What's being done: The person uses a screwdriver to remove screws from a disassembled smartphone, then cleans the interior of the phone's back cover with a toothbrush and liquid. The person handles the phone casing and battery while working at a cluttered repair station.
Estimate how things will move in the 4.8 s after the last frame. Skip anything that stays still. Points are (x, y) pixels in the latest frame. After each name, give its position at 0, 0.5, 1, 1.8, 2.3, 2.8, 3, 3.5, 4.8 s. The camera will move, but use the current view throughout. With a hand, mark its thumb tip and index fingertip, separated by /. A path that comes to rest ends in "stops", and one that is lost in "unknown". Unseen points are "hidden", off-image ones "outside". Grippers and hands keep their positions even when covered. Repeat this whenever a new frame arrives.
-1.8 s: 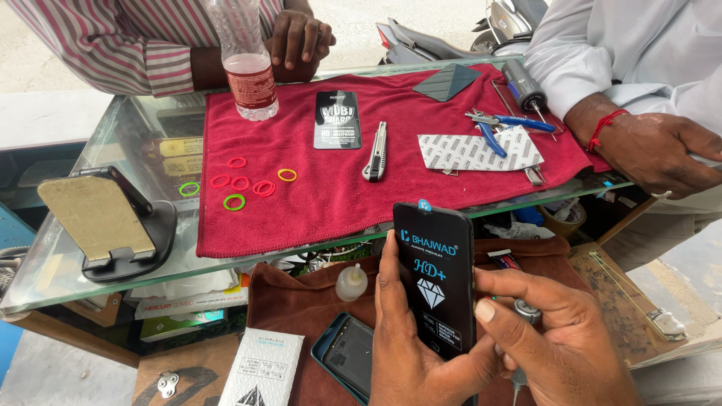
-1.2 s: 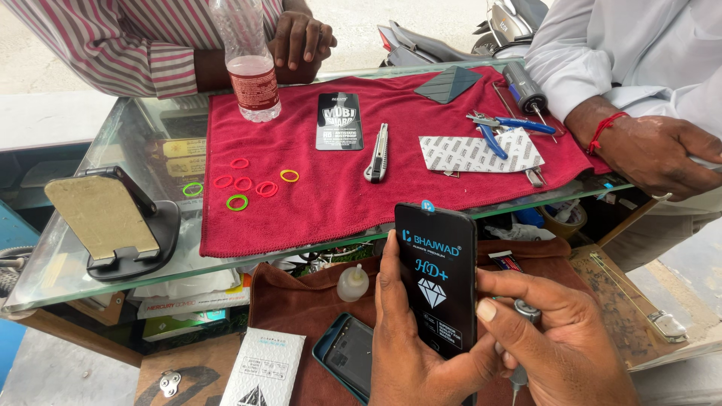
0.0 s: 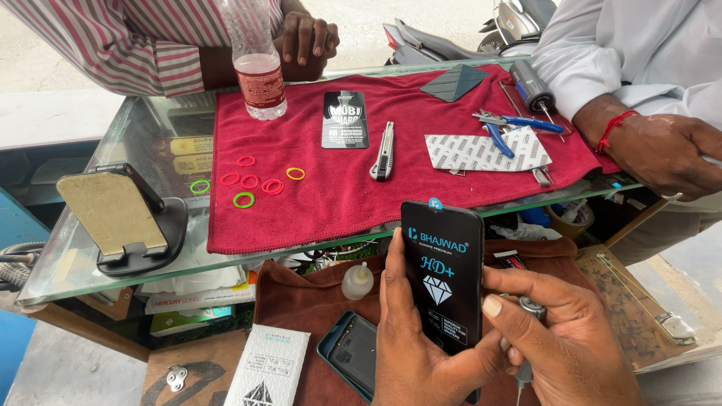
black disassembled smartphone: (442, 289) (443, 289) (442, 289) (442, 289) (421, 277) (221, 285) (281, 290) (386, 321) (427, 326)
silver precision screwdriver: (528, 344) (528, 344) (526, 344) (524, 344) (515, 346) (401, 358) hidden hidden (548, 307)
left hand: (517, 332)/(398, 232) (516, 335)/(398, 232) (509, 329)/(396, 232) (509, 328)/(396, 233) (486, 319)/(362, 232) (199, 336)/(242, 227) (260, 357)/(314, 232) (346, 345)/(400, 299) (386, 341)/(471, 301)
right hand: (495, 310)/(483, 286) (496, 308)/(484, 285) (494, 308)/(483, 285) (492, 309)/(481, 284) (494, 286)/(472, 262) (383, 362)/(381, 352) (354, 345)/(351, 314) (414, 288)/(412, 279) (508, 295)/(500, 284)

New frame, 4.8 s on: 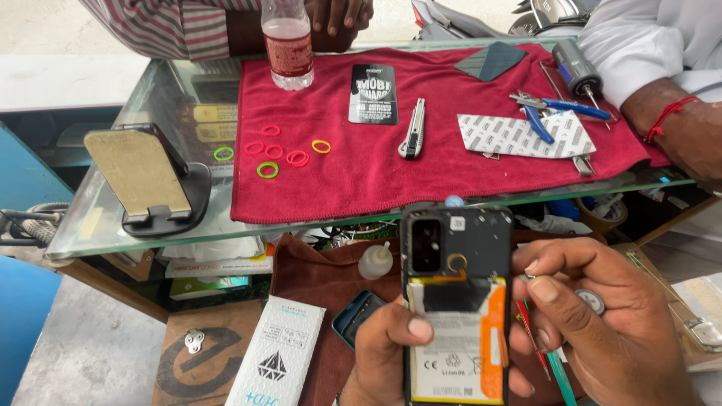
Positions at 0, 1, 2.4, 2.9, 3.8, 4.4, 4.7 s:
black disassembled smartphone: (457, 314) (379, 273) (426, 308) (443, 317) (452, 307) (468, 312) (484, 299)
silver precision screwdriver: (587, 303) (537, 363) (580, 356) (580, 352) (609, 335) (658, 305) (712, 262)
left hand: (413, 325)/(505, 291) (343, 291)/(411, 230) (386, 342)/(472, 283) (403, 348)/(485, 286) (431, 328)/(490, 274) (435, 350)/(495, 288) (447, 324)/(513, 266)
right hand: (543, 288)/(534, 277) (496, 361)/(493, 354) (537, 346)/(539, 332) (540, 337)/(530, 328) (571, 319)/(563, 301) (680, 254)/(678, 254) outside

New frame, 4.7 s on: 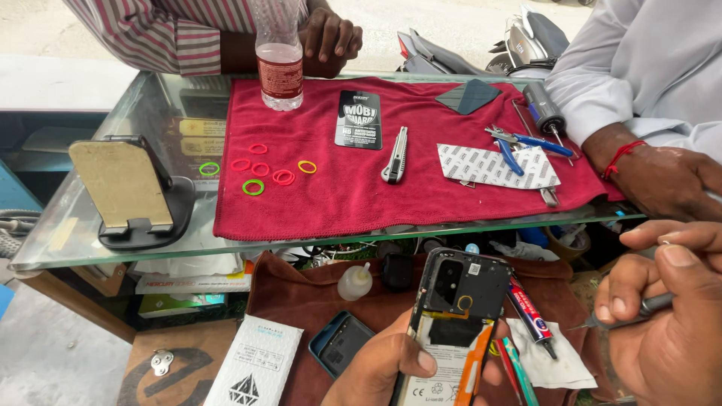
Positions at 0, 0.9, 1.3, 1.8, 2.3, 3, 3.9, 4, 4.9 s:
black disassembled smartphone: (453, 336) (446, 344) (454, 343) (441, 342) (446, 351) (458, 347) (460, 356) (455, 359) (476, 346)
silver precision screwdriver: (643, 308) (598, 308) (577, 308) (503, 316) (500, 325) (507, 327) (514, 316) (515, 324) (521, 388)
left hand: (420, 360)/(480, 305) (408, 313)/(477, 332) (421, 310)/(473, 305) (417, 315)/(451, 288) (427, 321)/(455, 295) (446, 329)/(458, 306) (422, 330)/(453, 283) (418, 332)/(452, 284) (443, 342)/(485, 304)
right hand: (673, 257)/(670, 263) (648, 247)/(633, 242) (526, 280)/(528, 269) (458, 310)/(459, 295) (467, 324)/(462, 308) (472, 323)/(473, 317) (508, 313)/(514, 292) (504, 329)/(510, 309) (523, 366)/(521, 339)

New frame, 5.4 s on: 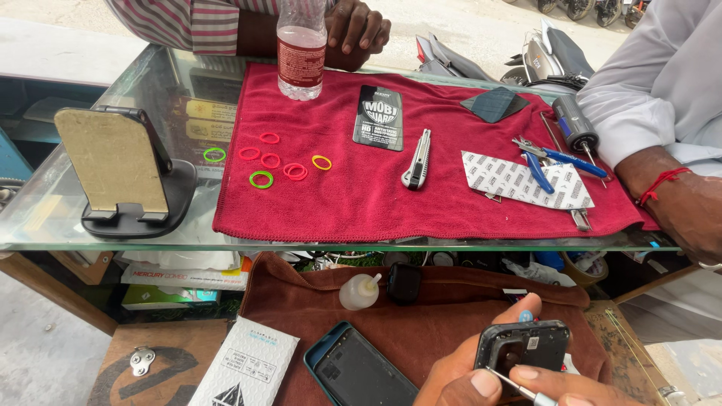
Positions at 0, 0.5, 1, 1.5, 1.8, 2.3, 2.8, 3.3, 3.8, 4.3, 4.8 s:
black disassembled smartphone: (519, 361) (489, 352) (481, 341) (481, 343) (468, 368) (478, 352) (470, 344) (475, 344) (464, 343) (468, 348) (470, 345)
silver precision screwdriver: (541, 398) (557, 390) (549, 378) (557, 372) (526, 346) (548, 366) (534, 358) (532, 355) (520, 353) (540, 358) (524, 359)
left hand: (485, 365)/(521, 310) (500, 347)/(488, 286) (493, 336)/(478, 273) (494, 336)/(474, 277) (443, 332)/(465, 277) (482, 348)/(475, 283) (475, 339)/(466, 274) (490, 336)/(472, 278) (472, 339)/(461, 277) (481, 355)/(472, 282) (478, 354)/(468, 280)
right hand: (541, 382)/(535, 347) (610, 396)/(588, 349) outside/(581, 375) (591, 380)/(582, 337) (548, 365)/(529, 314) (561, 384)/(553, 325) (565, 384)/(560, 339) (544, 373)/(551, 341) (525, 368)/(528, 345) (536, 374)/(548, 340) (539, 369)/(552, 345)

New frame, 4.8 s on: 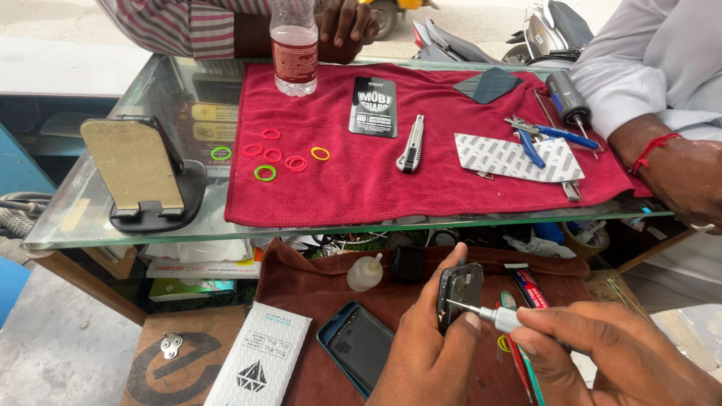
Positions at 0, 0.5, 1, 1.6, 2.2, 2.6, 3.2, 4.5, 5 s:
black disassembled smartphone: (460, 314) (420, 316) (423, 313) (464, 293) (455, 326) (474, 342) (481, 348) (299, 305) (288, 304)
silver precision screwdriver: (508, 320) (492, 170) (423, 146) stops
dark phone back cover: (362, 347) (362, 347) (362, 347) (362, 347) (362, 347) (362, 347) (362, 347) (362, 347) (399, 404)
left hand: (467, 321)/(457, 255) (347, 271)/(390, 218) (367, 266)/(355, 238) (411, 281)/(399, 239) (417, 284)/(408, 262) (489, 342)/(478, 308) (496, 354)/(490, 318) (266, 263)/(325, 231) (265, 261)/(326, 221)
right hand: (521, 329)/(533, 306) (490, 226)/(513, 162) (493, 337)/(485, 308) (512, 344)/(515, 310) (505, 353)/(499, 321) (536, 340)/(526, 297) (531, 350)/(523, 320) (452, 350)/(458, 265) outside/(417, 341)

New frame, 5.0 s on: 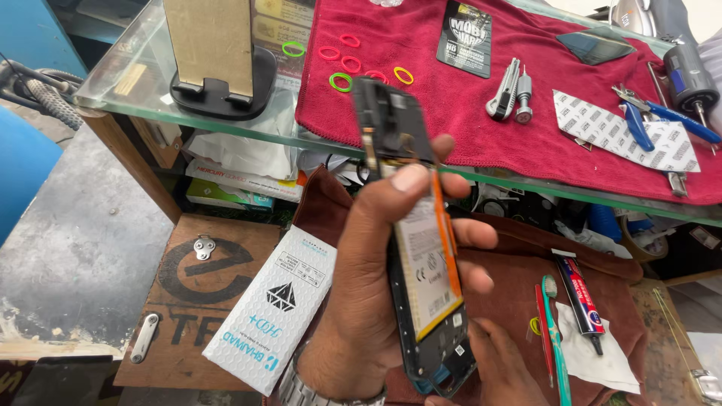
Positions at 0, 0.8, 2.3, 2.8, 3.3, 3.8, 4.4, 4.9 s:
black disassembled smartphone: (414, 231) (417, 299) (477, 292) stops
dark phone back cover: (451, 367) (627, 369) (522, 325) (490, 328) stops
small translucent squeeze bottle: (414, 225) (414, 225) (414, 225) (436, 218) (527, 321) (502, 297) (492, 270) (503, 270)
green and white toothbrush: (555, 338) (555, 338) (555, 338) (576, 341) (593, 331) (593, 331) (572, 349) (574, 350)
thin clear needle cap: hidden hidden hidden (459, 192) (624, 324) (676, 284) (536, 327) (536, 327)
left hand: (401, 171)/(452, 147) (438, 281)/(417, 281) (478, 234)/(438, 178) (469, 239)/(450, 203) (588, 357)/(570, 313) (555, 323)/(537, 285) (537, 299)/(534, 248) (560, 303)/(560, 256)
right hand: (433, 396)/(464, 308) (721, 342)/(682, 306) (558, 340)/(545, 321) (567, 360)/(583, 338) outside/(680, 304) (698, 280)/(664, 281) (574, 370)/(575, 343) (565, 384)/(584, 349)

